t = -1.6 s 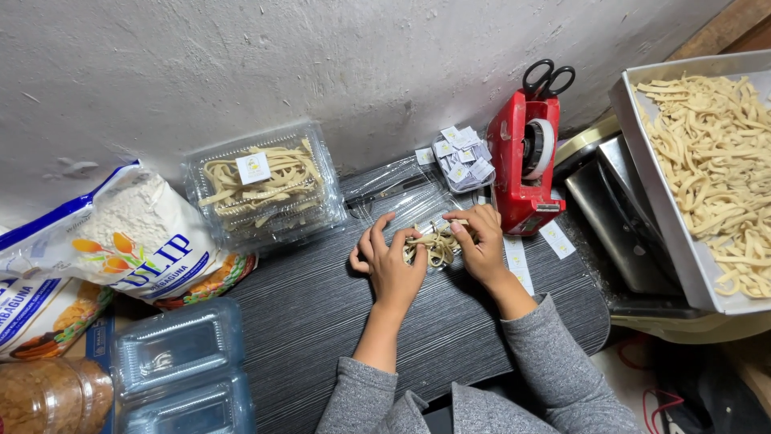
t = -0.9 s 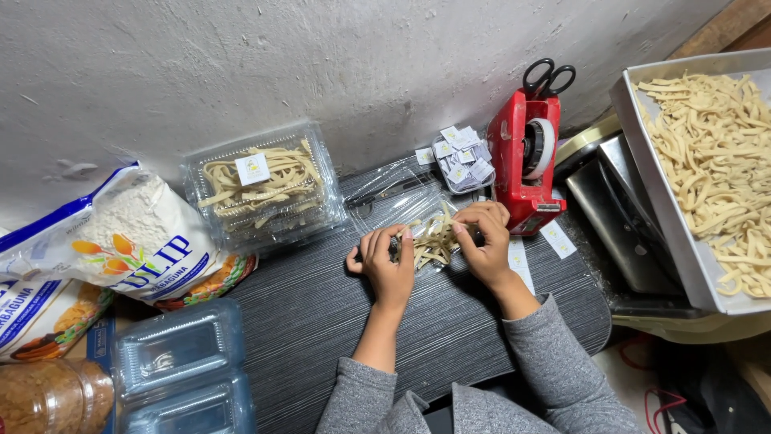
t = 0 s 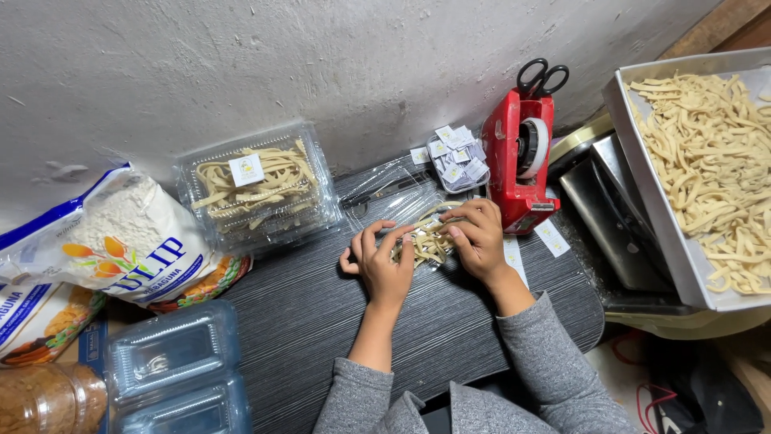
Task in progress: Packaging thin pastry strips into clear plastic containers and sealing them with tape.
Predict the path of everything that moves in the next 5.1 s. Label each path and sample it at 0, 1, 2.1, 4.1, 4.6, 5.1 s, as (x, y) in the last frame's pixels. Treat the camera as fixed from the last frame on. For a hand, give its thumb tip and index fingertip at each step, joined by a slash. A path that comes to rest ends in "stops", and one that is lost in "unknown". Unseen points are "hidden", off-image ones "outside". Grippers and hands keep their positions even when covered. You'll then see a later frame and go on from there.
left hand: (407, 237)/(411, 232) (408, 245)/(409, 243) (409, 259)/(420, 255) unknown
right hand: (453, 228)/(443, 233) (456, 242)/(447, 256) (431, 256)/(434, 259) (438, 237)/(446, 243) stops

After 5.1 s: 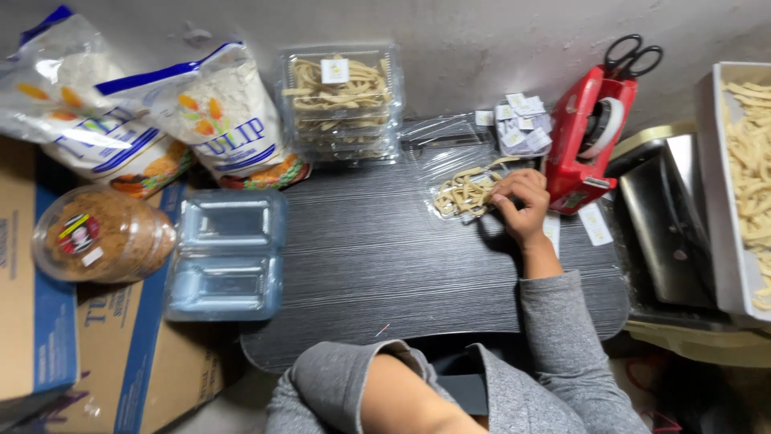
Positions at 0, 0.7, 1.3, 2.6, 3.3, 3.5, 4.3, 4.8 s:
right hand: (491, 193)/(494, 202) (496, 192)/(495, 204) (493, 191)/(493, 203) (481, 192)/(484, 199) (502, 171)/(492, 174) (505, 178)/(497, 183) (494, 179)/(505, 176) (476, 189)/(474, 176)

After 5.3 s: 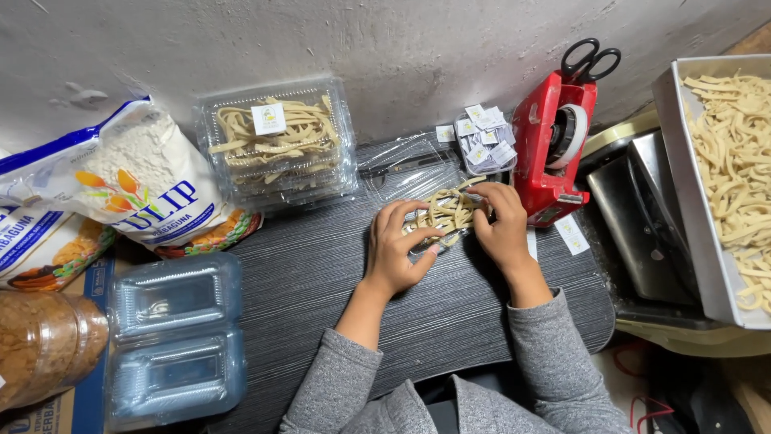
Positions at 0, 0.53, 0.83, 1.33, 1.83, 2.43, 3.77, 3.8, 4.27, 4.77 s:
left hand: (436, 247)/(440, 236) (424, 228)/(419, 231) (425, 234)/(421, 232) (427, 240)/(425, 226) (425, 239)/(425, 226) (422, 231)/(423, 223) (421, 227)/(428, 219) (422, 228)/(428, 219) (418, 225)/(428, 220) (418, 223)/(425, 217)
right hand: (485, 207)/(468, 191) (474, 209)/(473, 178) (476, 209)/(466, 181) (476, 201)/(473, 185) (479, 215)/(467, 206) (468, 213)/(457, 192) outside outside outside outside

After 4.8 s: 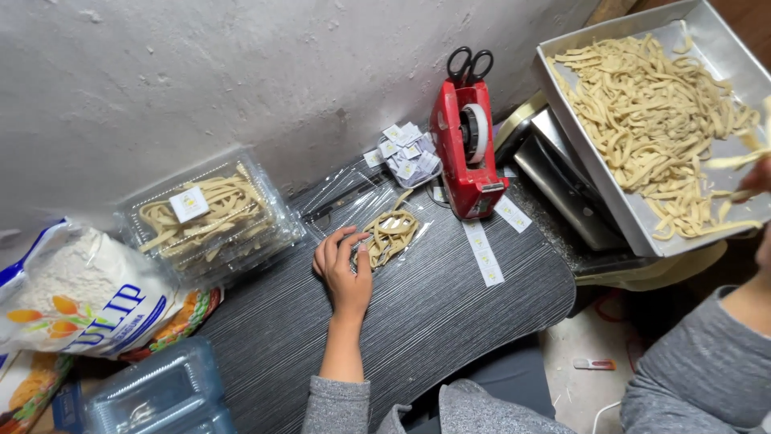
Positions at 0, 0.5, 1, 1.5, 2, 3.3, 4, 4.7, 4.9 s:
small pile of pastry strips: (390, 236) (375, 242) (378, 238) (383, 238) (383, 238) (383, 238) (371, 235) stops
few pastry strips: (737, 158) (376, 233) hidden hidden hidden hidden hidden hidden hidden
small bunch of pastry strips: hidden hidden hidden hidden (688, 204) (448, 204) (371, 225) (375, 232) (374, 231)
left hand: (363, 248)/(368, 240) (368, 247)/(363, 232) (362, 246)/(363, 238) (361, 250)/(362, 253) (356, 252)/(371, 242) (349, 248)/(365, 241) (376, 243)/(359, 228) (373, 245)/(370, 241) (374, 245)/(368, 233)
right hand: (735, 183)/(704, 217) (389, 234)/(380, 224) (394, 225)/(391, 216) (432, 212)/(431, 190) (674, 221)/(690, 174) (456, 211)/(458, 194) (387, 228)/(381, 222) (390, 232)/(383, 229) (393, 228)/(388, 223)

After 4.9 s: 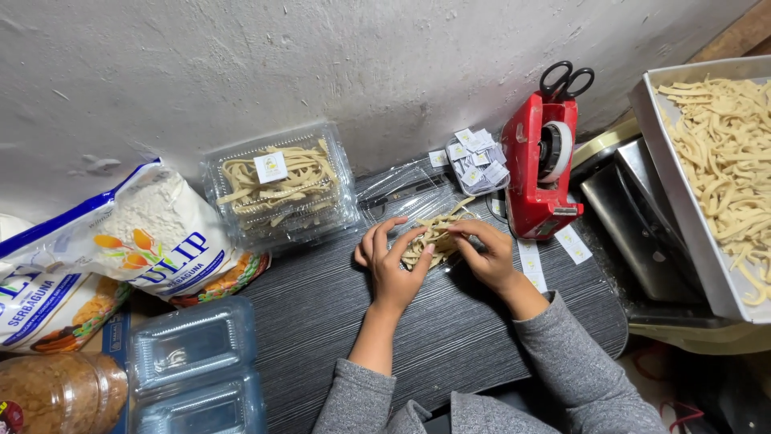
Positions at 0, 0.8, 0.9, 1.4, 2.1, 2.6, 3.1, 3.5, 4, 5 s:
left hand: (429, 246)/(425, 233) (414, 245)/(411, 242) (412, 247)/(412, 236) (415, 248)/(414, 241) (417, 244)/(413, 243) (421, 237)/(420, 235) (436, 254)/(434, 237) (425, 240)/(418, 243) (418, 235)/(404, 238) (417, 241)/(416, 248)
right hand: (453, 233)/(449, 227) (466, 218)/(459, 216) (462, 221)/(454, 219) (447, 228)/(450, 228) (430, 247)/(436, 236) (455, 237)/(460, 239) (446, 242)/(439, 232) (451, 232)/(452, 220) (462, 213)/(462, 199) (483, 216)/(468, 199)

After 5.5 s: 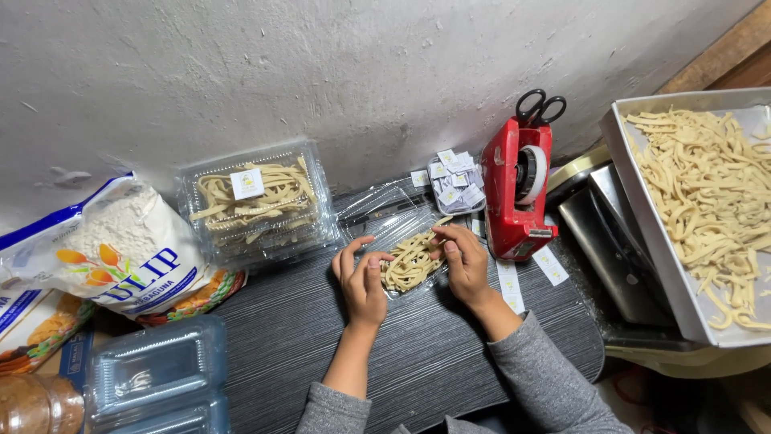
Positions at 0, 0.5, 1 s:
small pile of pastry strips: (412, 262) (410, 277) (404, 277)
left hand: (371, 259)/(389, 263) (352, 271)/(376, 266) (347, 265)/(361, 252)
right hand: (451, 242)/(434, 229) (480, 235)/(454, 228) (444, 257)/(444, 247)

